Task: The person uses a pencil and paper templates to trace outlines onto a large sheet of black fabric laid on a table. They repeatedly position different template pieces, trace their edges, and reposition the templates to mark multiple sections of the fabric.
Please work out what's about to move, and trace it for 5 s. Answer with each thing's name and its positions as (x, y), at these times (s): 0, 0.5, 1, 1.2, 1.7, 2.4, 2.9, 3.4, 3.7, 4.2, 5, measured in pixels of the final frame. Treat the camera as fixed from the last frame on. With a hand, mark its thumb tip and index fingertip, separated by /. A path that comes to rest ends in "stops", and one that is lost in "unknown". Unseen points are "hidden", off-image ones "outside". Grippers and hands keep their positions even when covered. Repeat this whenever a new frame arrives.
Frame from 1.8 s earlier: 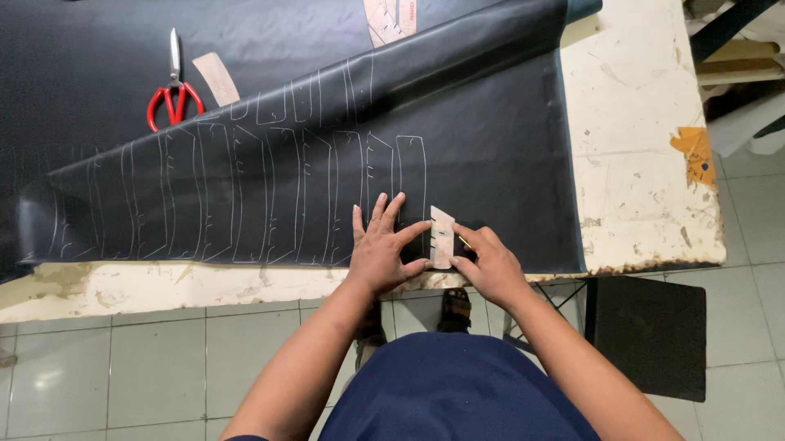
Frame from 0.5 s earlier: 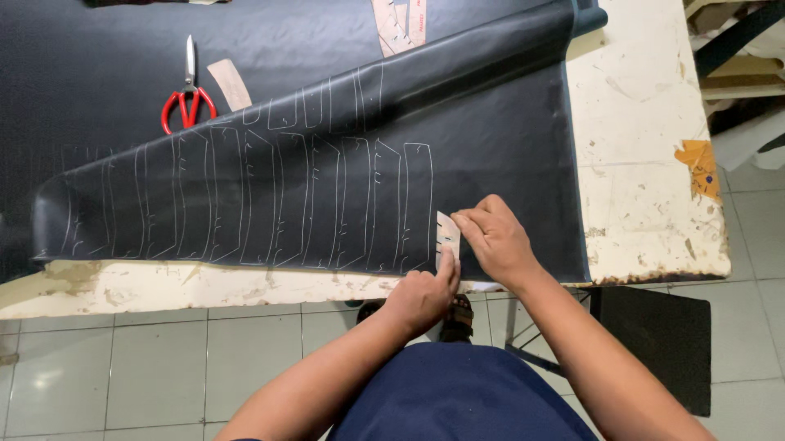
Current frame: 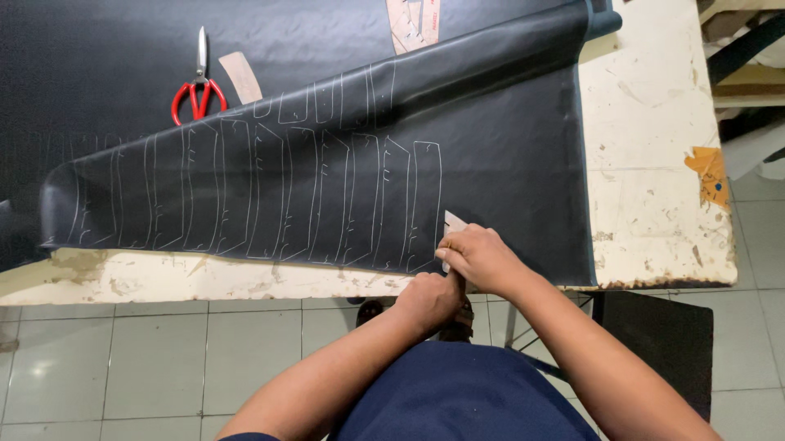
thin yellow pencil: hidden hidden (449, 230) (451, 220) (450, 214) (460, 213) (476, 237) (469, 273) (457, 275) (449, 268) (465, 240)
left hand: (458, 295)/(451, 276) (458, 285)/(452, 257) (457, 282)/(454, 256) (454, 284)/(454, 270) (456, 282)/(459, 264) (442, 269)/(452, 262) (440, 264)/(447, 255) stops
right hand: (439, 252)/(441, 251) (445, 244)/(448, 248) (445, 231)/(447, 230) (448, 222)/(449, 219) (448, 215)/(449, 214) (458, 213)/(459, 212) (476, 242)/(477, 238) (467, 276)/(470, 272) (459, 279)/(463, 275) (449, 272)/(448, 270) (466, 243)/(464, 239)

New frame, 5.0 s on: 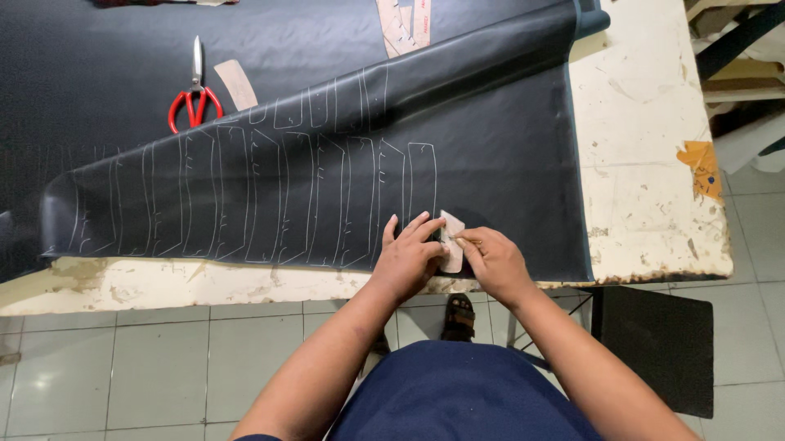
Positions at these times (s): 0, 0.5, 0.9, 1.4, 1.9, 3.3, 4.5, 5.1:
small notched beige paper template: (451, 243) (457, 243) (483, 243) stops
thin yellow pencil: (461, 239) (479, 250) (509, 248) (507, 253) (507, 255) hidden (503, 210) (505, 225)
left hand: (438, 259)/(444, 255) (450, 241)/(442, 231) (466, 258)/(463, 245) (470, 265)/(470, 244) (470, 265)/(471, 243) (481, 285)/(480, 251) (479, 278)/(483, 262) (476, 279)/(479, 268)
right hand: (462, 242)/(460, 239) (467, 258)/(467, 242) (488, 252)/(492, 245) (491, 254)/(494, 250) (494, 255)/(494, 249) (491, 229)/(489, 228) (503, 211)/(503, 210) (507, 226)/(506, 223)

